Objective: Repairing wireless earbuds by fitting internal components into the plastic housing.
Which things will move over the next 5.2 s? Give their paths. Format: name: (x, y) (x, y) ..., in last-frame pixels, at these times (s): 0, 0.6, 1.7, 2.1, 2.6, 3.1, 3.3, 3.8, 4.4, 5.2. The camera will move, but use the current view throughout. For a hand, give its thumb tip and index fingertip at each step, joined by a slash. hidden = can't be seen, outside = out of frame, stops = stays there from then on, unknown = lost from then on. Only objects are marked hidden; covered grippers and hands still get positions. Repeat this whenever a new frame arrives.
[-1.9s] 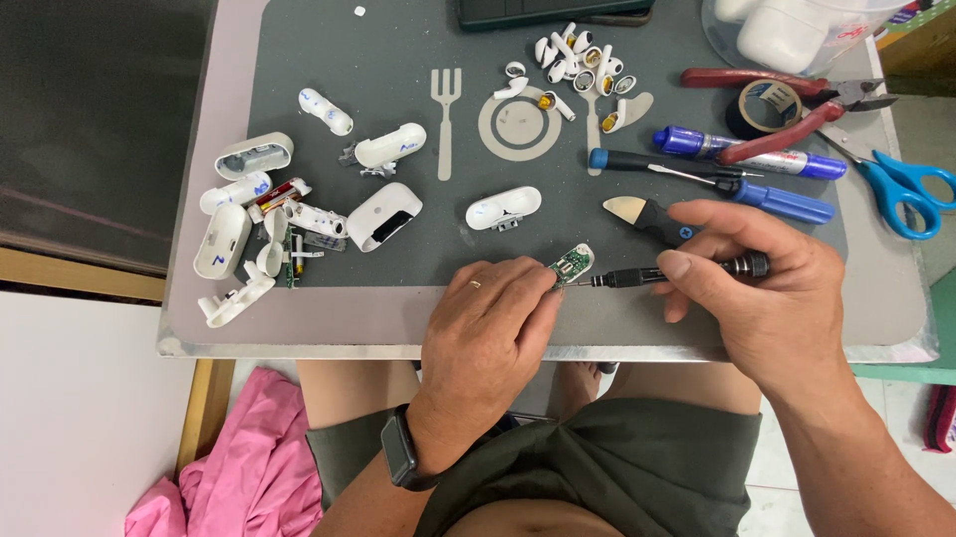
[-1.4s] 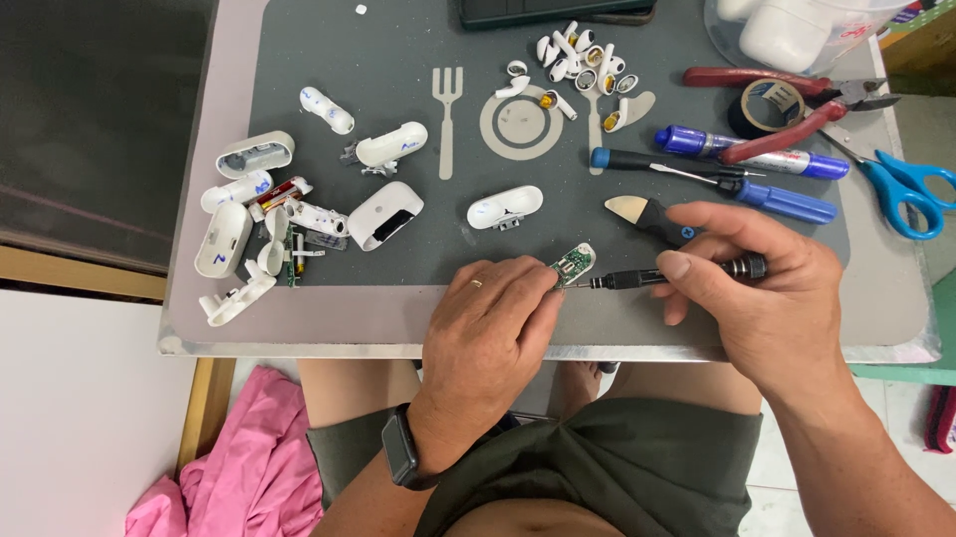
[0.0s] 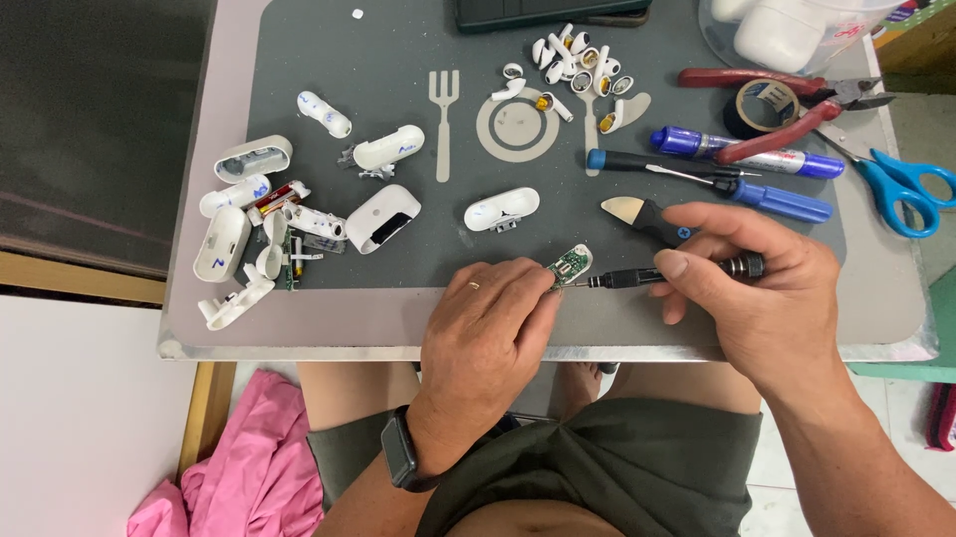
black precision screwdriver: (665, 274) (668, 279) (552, 297) (545, 296) (536, 295) (549, 292) (541, 301) (554, 283) (583, 276) (549, 293)
white case insert with green circuit board: (566, 267) (566, 268) hidden hidden (558, 265) (551, 270) (552, 268) (562, 267) (558, 267) (549, 278)
left hand: (549, 294)/(546, 271) (551, 297)/(548, 273) (543, 299)/(551, 262) (538, 293)/(542, 273) (542, 296)/(543, 269) (543, 296)/(537, 275) (543, 296)/(537, 278) (550, 298)/(546, 271) (553, 300)/(545, 275) (539, 298)/(531, 287)
right hand: (666, 265)/(668, 217) (667, 277)/(672, 223) (581, 298)/(514, 232) (550, 277)/(510, 232) (581, 300)/(494, 210) (573, 263)/(545, 203) (607, 303)/(522, 225) (575, 302)/(515, 204) (608, 278)/(569, 229) (615, 291)/(529, 260)

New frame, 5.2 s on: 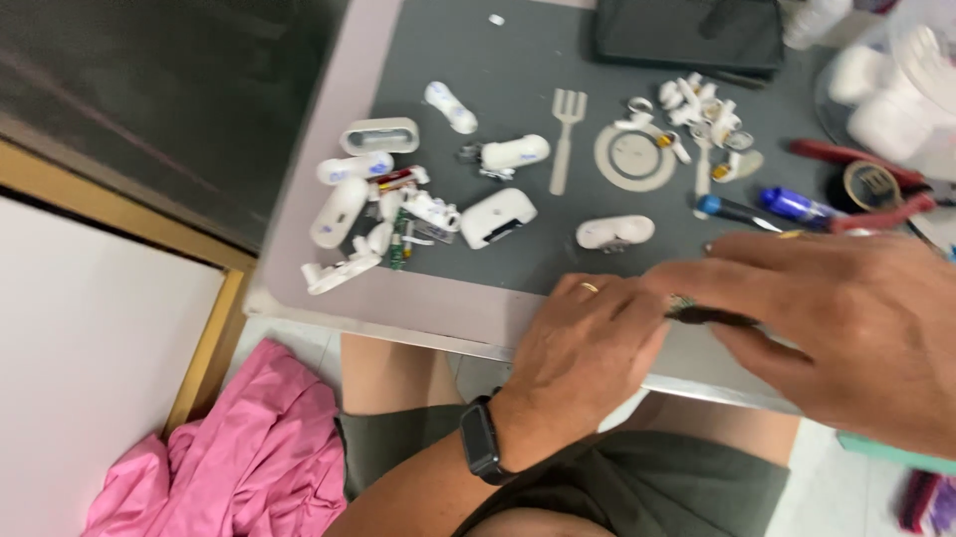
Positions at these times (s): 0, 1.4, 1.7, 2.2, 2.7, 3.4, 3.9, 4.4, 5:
black precision screwdriver: (724, 316) hidden (815, 323) (801, 330) (875, 358) stops
white case insert with green circuit board: (675, 303) (681, 309) (645, 291) (664, 311) (658, 293) (744, 270) (753, 296) (741, 276) (745, 258)
white charging case lid with hinge: (615, 231) (615, 231) (615, 231) (615, 231) (615, 231) (615, 231) (615, 231) (616, 231) (668, 240)
left hand: (657, 321)/(656, 309) (659, 324)/(678, 291) (628, 312)/(629, 269) (647, 324)/(657, 293) (637, 311)/(636, 268) (743, 307)/(831, 303) (638, 237)/(669, 191) (631, 254)/(628, 215) (709, 271)/(688, 247)
right hand: (742, 328)/(663, 282) (798, 302)/(793, 308) (773, 364)/(753, 323) (726, 320)/(736, 301) (756, 304)/(760, 281) (733, 295)/(743, 227) (792, 328)/(777, 240) (750, 288)/(763, 265) (774, 276)/(760, 254)

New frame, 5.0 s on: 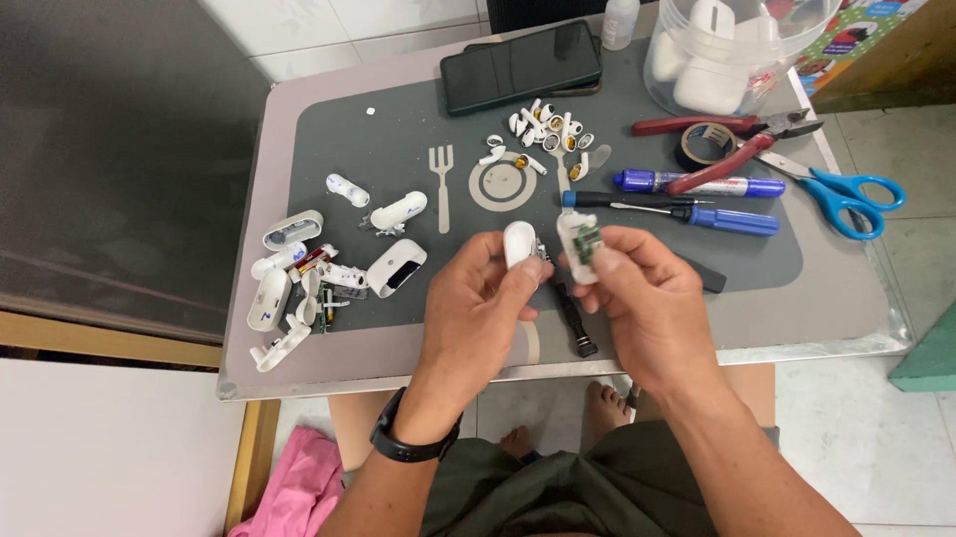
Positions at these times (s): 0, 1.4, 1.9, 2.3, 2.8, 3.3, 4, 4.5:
white case insert with green circuit board: (580, 246) (571, 262) (572, 264) (575, 265) (576, 262) (575, 264) (571, 268) (569, 270)
white charging case lid with hinge: (521, 249) (540, 278) (523, 265) (521, 259) (531, 267) (536, 275) (529, 281) (526, 276)
left hand: (539, 267)/(534, 251) (555, 279)/(555, 280) (533, 280)/(520, 237) (532, 280)/(510, 239) (548, 279)/(533, 263) (552, 286)/(536, 272) (546, 285)/(533, 280) (533, 282)/(524, 265)
right hand: (602, 254)/(596, 238) (586, 283)/(588, 245) (594, 277)/(591, 241) (594, 280)/(591, 244) (592, 280)/(591, 243) (586, 285)/(591, 244) (582, 291)/(590, 249) (584, 293)/(590, 254)

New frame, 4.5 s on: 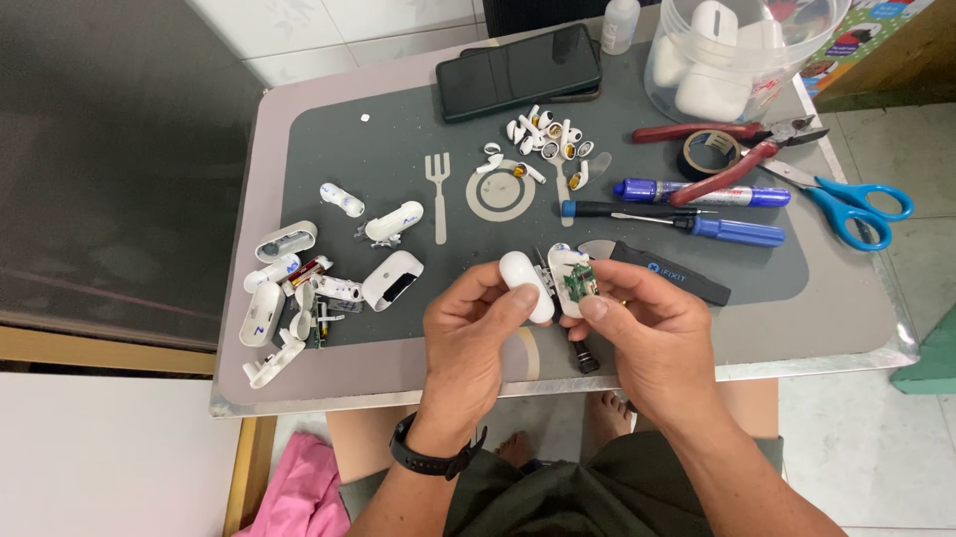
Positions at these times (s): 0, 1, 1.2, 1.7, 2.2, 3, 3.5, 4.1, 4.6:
left hand: (535, 294)/(526, 275) (543, 300)/(533, 296) (534, 300)/(528, 283) (542, 301)/(534, 292) (544, 307)/(538, 298) stops
right hand: (587, 305)/(593, 265) (578, 313)/(590, 268) (581, 311)/(590, 266) (572, 317)/(587, 272) (576, 314)/(588, 270) (572, 316)/(585, 270) (571, 318)/(586, 272) (580, 307)/(583, 271) (582, 305)/(586, 270)

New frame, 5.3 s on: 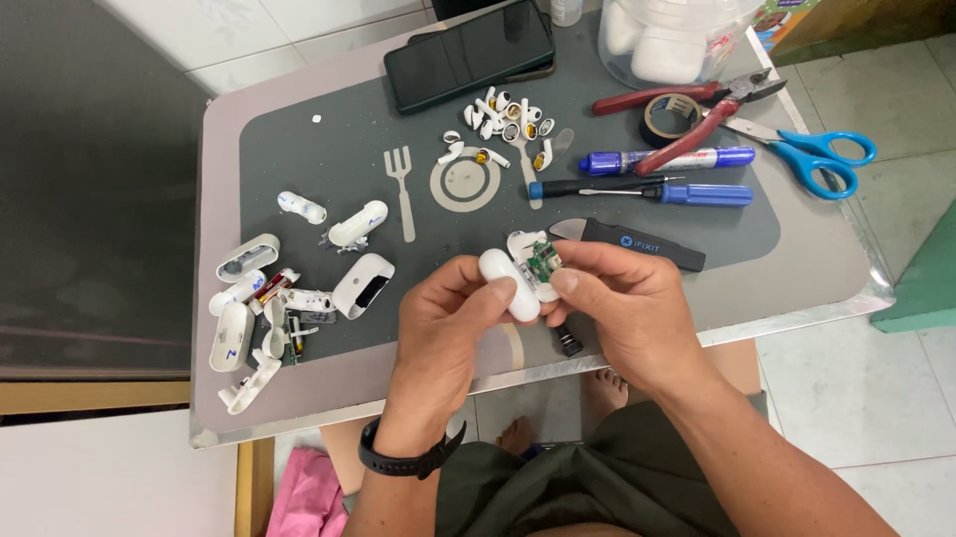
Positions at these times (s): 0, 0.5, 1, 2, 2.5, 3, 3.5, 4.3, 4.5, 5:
white case insert with green circuit board: (536, 264) (546, 265) (548, 260) (553, 251) (547, 251) (537, 253) (534, 253) (531, 256) (533, 255) (527, 263)
white charging case lid with hinge: (509, 285) (516, 281) (520, 277) (538, 286) (515, 273) (507, 272) (510, 275) (508, 277) (513, 282) (493, 278)
left hand: (510, 282)/(511, 281) (519, 282)/(521, 266) (524, 284)/(514, 250) (545, 294)/(518, 235) (531, 282)/(494, 232) (521, 276)/(487, 232) (517, 268)/(492, 242) (510, 268)/(482, 245) (515, 278)/(489, 248) (485, 277)/(470, 239)
right hand: (559, 277)/(553, 247) (577, 274)/(560, 246) (556, 272)/(547, 248) (558, 270)/(554, 233) (550, 277)/(554, 236) (555, 279)/(554, 244) (558, 285)/(552, 251) (550, 291)/(556, 254) (545, 297)/(554, 259) (555, 289)/(556, 251)

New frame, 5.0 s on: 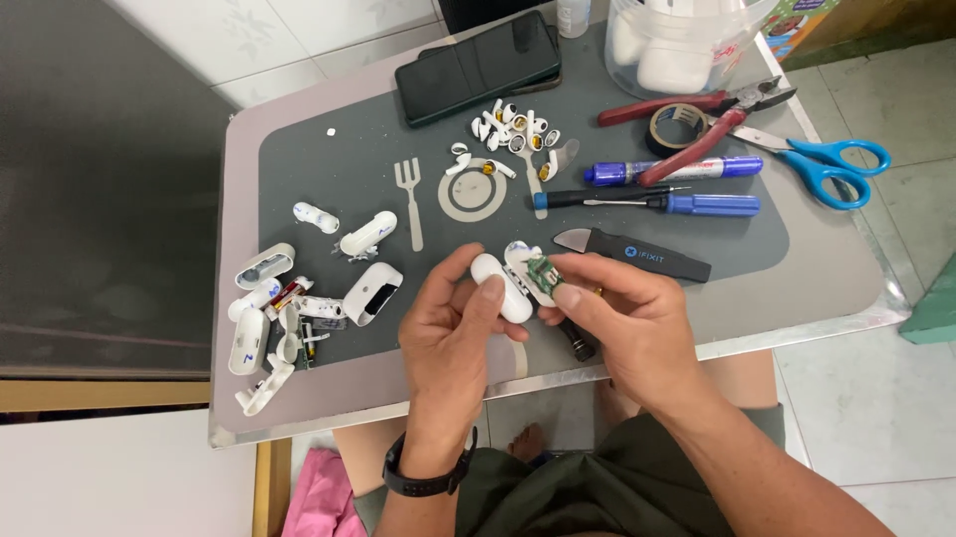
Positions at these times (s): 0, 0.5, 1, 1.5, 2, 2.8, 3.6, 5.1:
white charging case lid with hinge: (502, 288) (507, 296) (507, 295) (506, 293) (506, 291) (515, 292) (515, 288) (521, 283)
left hand: (494, 287)/(479, 249) (490, 303)/(486, 255) (501, 300)/(495, 261) (503, 291)/(484, 256) (516, 284)/(486, 257) stops
right hand: (562, 298)/(563, 262) (572, 293)/(561, 252) (561, 297)/(561, 265) (558, 299)/(560, 265) (548, 308)/(557, 270) (565, 290)/(561, 257) (568, 289)/(562, 259) (583, 285)/(572, 258)

